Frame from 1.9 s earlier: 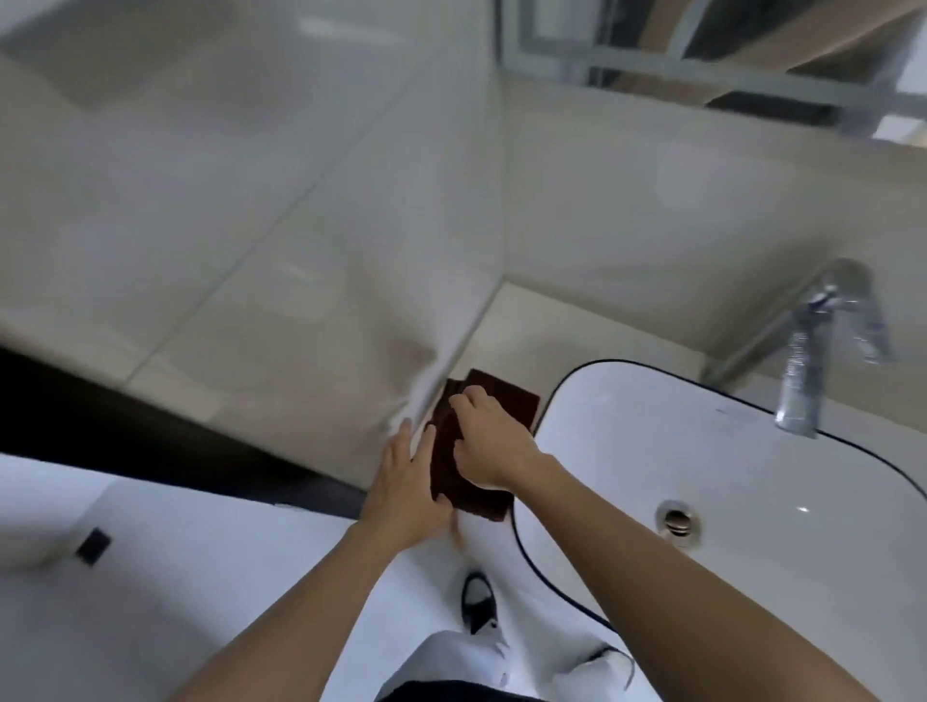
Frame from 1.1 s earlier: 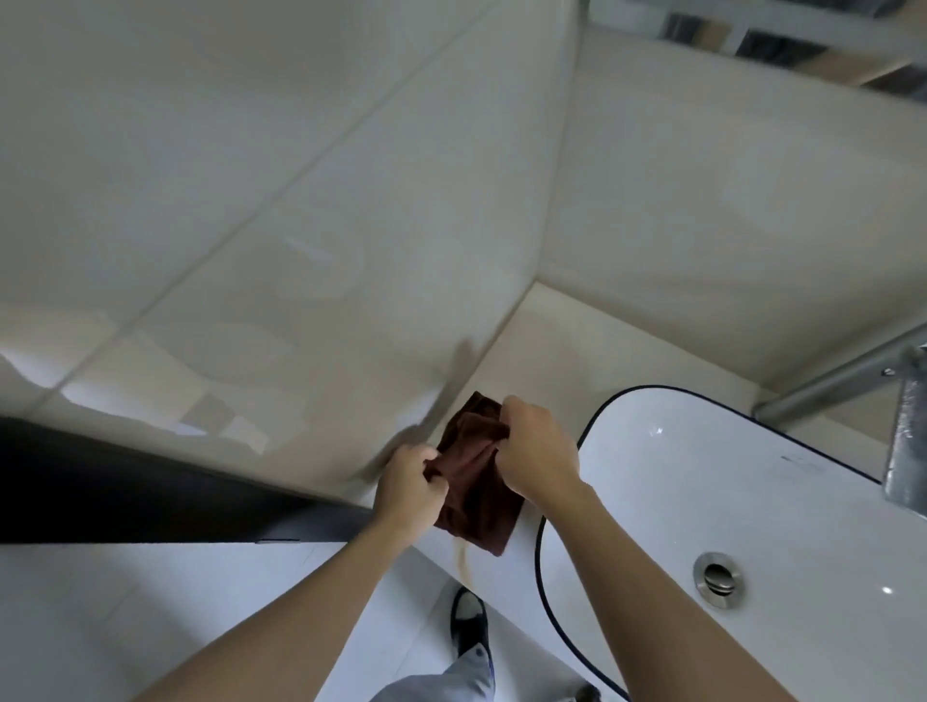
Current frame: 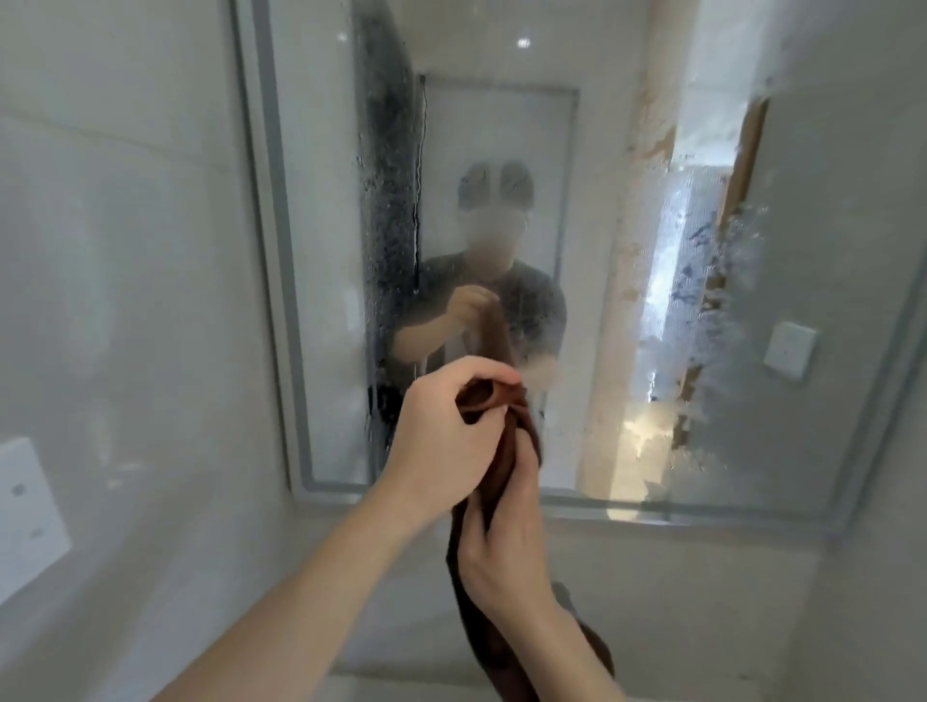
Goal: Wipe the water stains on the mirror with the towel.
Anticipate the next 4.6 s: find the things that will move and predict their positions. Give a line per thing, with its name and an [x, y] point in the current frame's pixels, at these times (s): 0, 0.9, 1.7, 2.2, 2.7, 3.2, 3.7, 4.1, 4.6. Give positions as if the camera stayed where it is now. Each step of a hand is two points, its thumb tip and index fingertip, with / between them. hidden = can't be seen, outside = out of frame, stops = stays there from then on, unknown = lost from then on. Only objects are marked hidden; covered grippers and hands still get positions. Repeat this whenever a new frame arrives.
brown towel: [497, 507] [434, 181] [363, 124] [340, 100] [440, 59] [587, 106] [475, 124] [611, 120] [719, 100]
left hand: [490, 405]/[519, 377] [376, 185]/[339, 59] [318, 70]/outside [338, 107]/[275, 29] [432, 56]/outside [449, 97]/outside [427, 87]/outside [521, 102]/outside [539, 146]/outside
right hand: [471, 485]/[515, 409] [389, 99]/[377, 19] [266, 4]/outside outside outside outside [448, 15]/outside outside outside

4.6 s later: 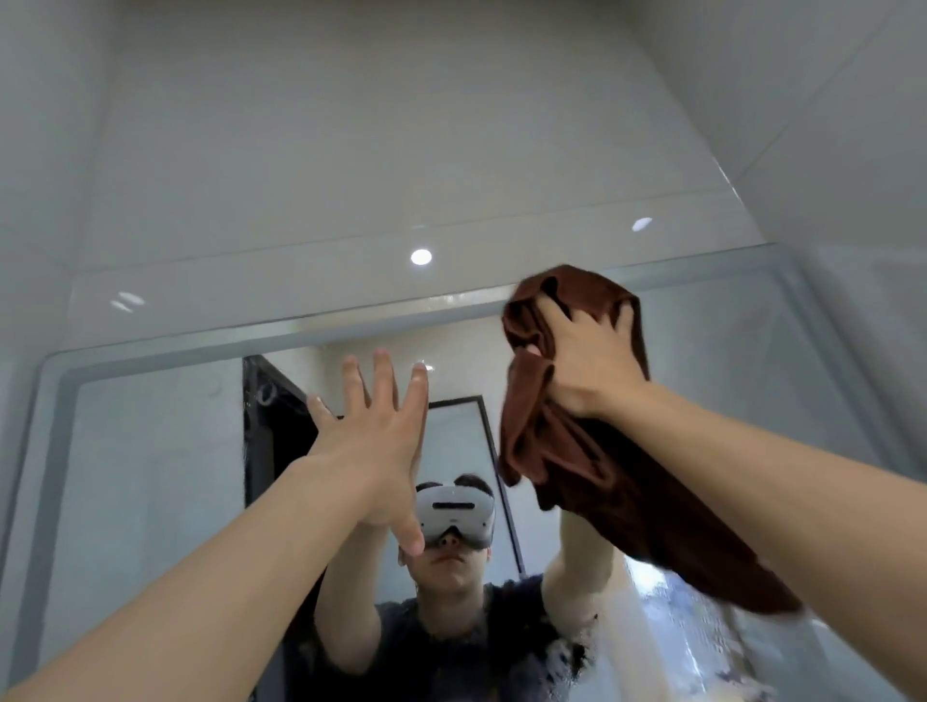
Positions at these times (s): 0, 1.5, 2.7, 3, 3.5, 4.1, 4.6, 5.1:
brown towel: [608, 441] [679, 517] [693, 412] [712, 488] [761, 392] [868, 498] outside [897, 636]
left hand: [428, 548]/[419, 361] [589, 479]/[548, 330] [651, 482]/[610, 326] [652, 479]/[611, 327] [655, 484]/[604, 328] [705, 489]/[692, 340] [728, 509]/[714, 356] [702, 605]/[697, 421]
right hand: [527, 342]/[534, 286] [602, 431]/[577, 363] [626, 311]/[638, 264] [671, 367]/[657, 309] [701, 280]/[703, 254] [789, 384]/[776, 327] [869, 561]/[837, 488] [786, 512]/[770, 442]

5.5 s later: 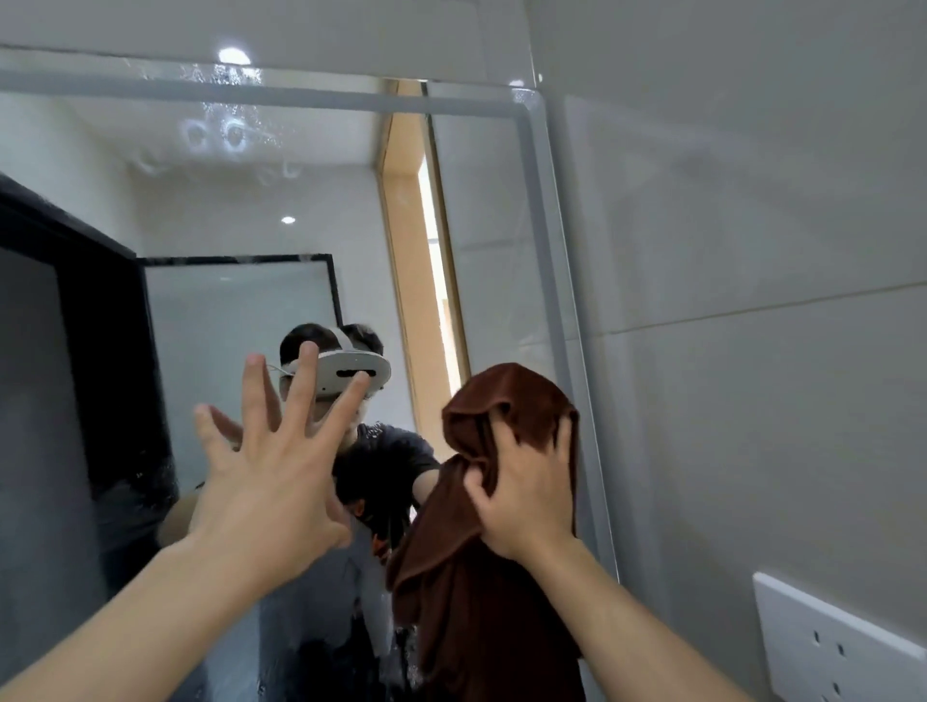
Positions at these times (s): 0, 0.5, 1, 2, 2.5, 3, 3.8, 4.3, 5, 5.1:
brown towel: [490, 543] [428, 546] [536, 649] outside outside outside outside outside [229, 684] [228, 648]
left hand: [367, 525]/[358, 358] [344, 492]/[349, 365] [400, 570]/[433, 447] outside/[456, 591] outside/[462, 609] outside/[424, 641] outside/[282, 660] outside/[182, 619] outside/[65, 612] outside/[121, 669]
right hand: [469, 464]/[485, 405] [376, 458]/[386, 380] [531, 559]/[561, 511] [504, 693]/[526, 616] outside/[549, 687] outside [351, 697]/[348, 627] [238, 624]/[224, 550] [178, 593]/[160, 519] [171, 550]/[155, 476]

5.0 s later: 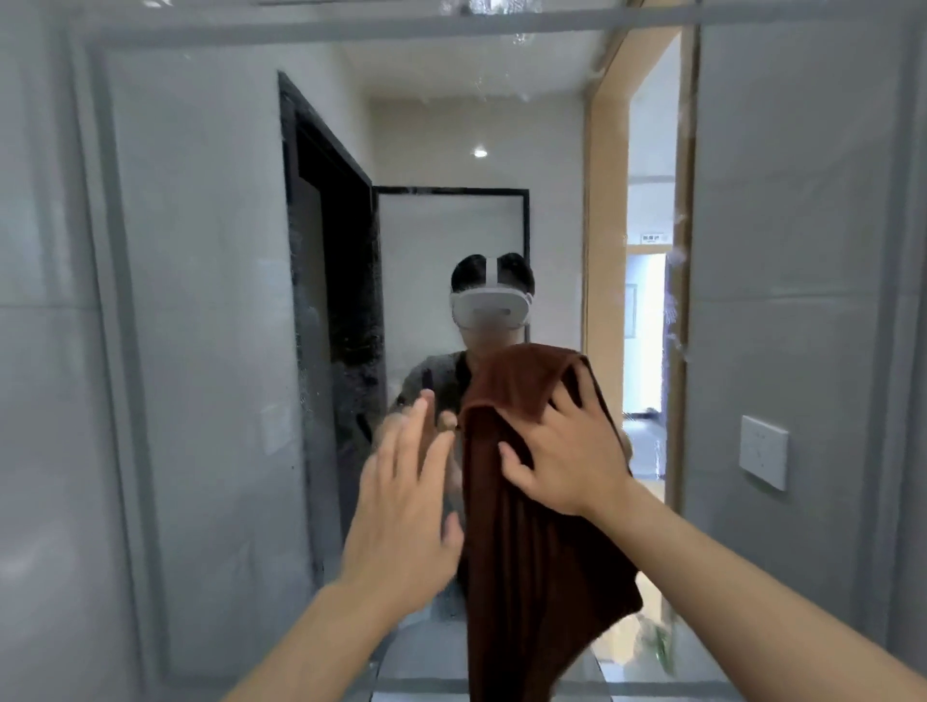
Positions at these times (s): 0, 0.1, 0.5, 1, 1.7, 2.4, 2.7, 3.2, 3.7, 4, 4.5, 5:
brown towel: [543, 514] [546, 489] [532, 434] [510, 418] [419, 234] [219, 278] [195, 371] [252, 458] [420, 454] [471, 555] [476, 645] [387, 671]
left hand: [454, 517]/[451, 432] [475, 556]/[485, 478] [510, 501]/[487, 419] [465, 381]/[443, 298] [385, 159]/[347, 69] [163, 216]/[101, 141] [160, 312]/[105, 247] [223, 428]/[194, 354] [424, 398]/[397, 320] [462, 518]/[452, 437] [465, 660]/[453, 561] [363, 675]/[321, 598]
right hand: [504, 442]/[491, 387] [504, 410]/[493, 354] [500, 338]/[492, 280] [537, 336]/[549, 275] [437, 85]/[455, 11] [194, 150]/[205, 87] [170, 268]/[162, 210] [246, 385]/[236, 332] [437, 361]/[438, 301] [486, 482]/[491, 422] [489, 638]/[494, 554] [388, 662]/[381, 584]

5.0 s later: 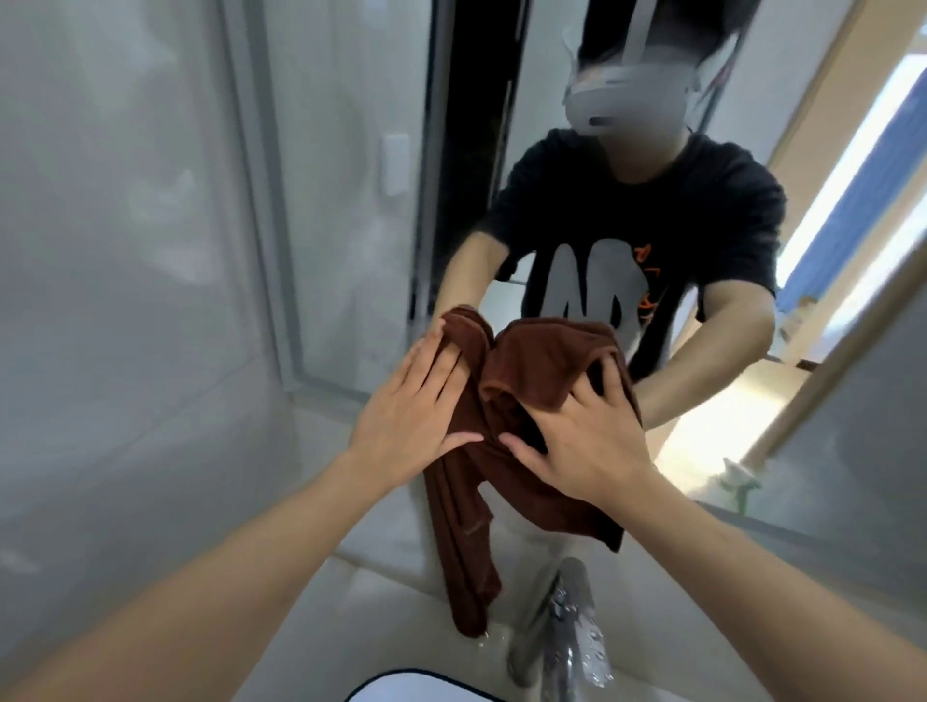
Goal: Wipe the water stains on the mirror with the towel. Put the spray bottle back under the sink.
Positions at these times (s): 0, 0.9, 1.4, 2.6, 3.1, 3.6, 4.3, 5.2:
brown towel: [507, 434] [314, 371] [405, 107] outside outside outside outside outside
left hand: [479, 430]/[447, 351] [321, 382]/[287, 320] [370, 47]/outside [824, 476]/[919, 416] outside outside outside outside
right hand: [511, 427]/[516, 355] [334, 355]/[305, 290] outside [893, 458]/outside outside outside outside outside

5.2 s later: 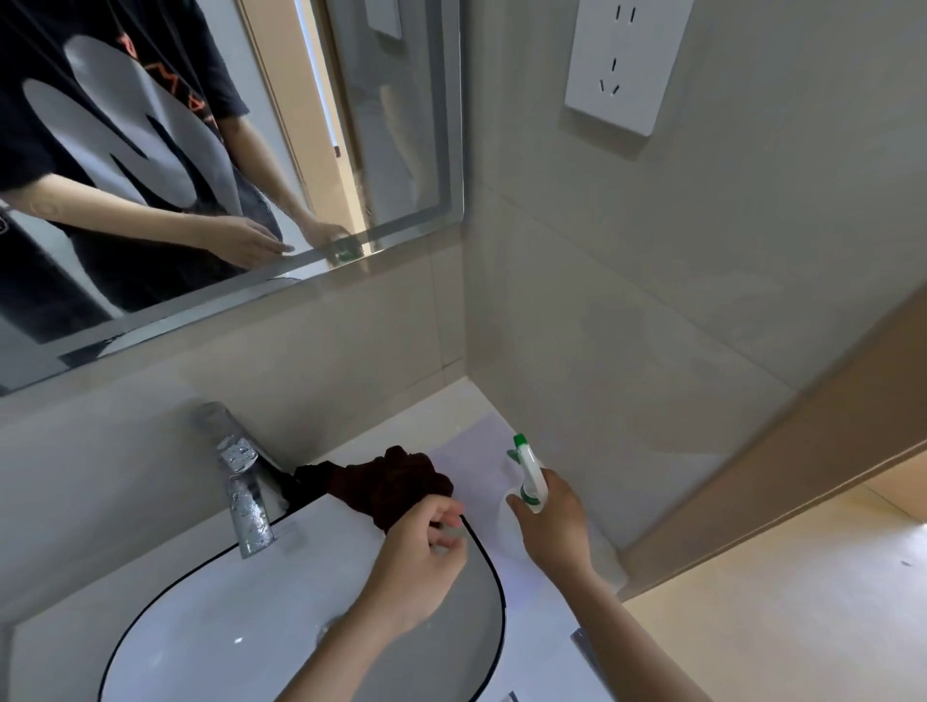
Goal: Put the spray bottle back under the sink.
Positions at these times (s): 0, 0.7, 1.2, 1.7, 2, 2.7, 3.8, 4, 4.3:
white spray bottle with green trigger: [532, 489] [512, 417] [314, 460] [87, 474] outside outside outside outside outside
left hand: [459, 536]/[467, 509] [433, 402]/[449, 384] [170, 259]/[191, 205] outside unknown
right hand: [513, 495]/[525, 481] [516, 369]/[515, 381] [270, 285]/[281, 382] outside outside outside outside outside outside

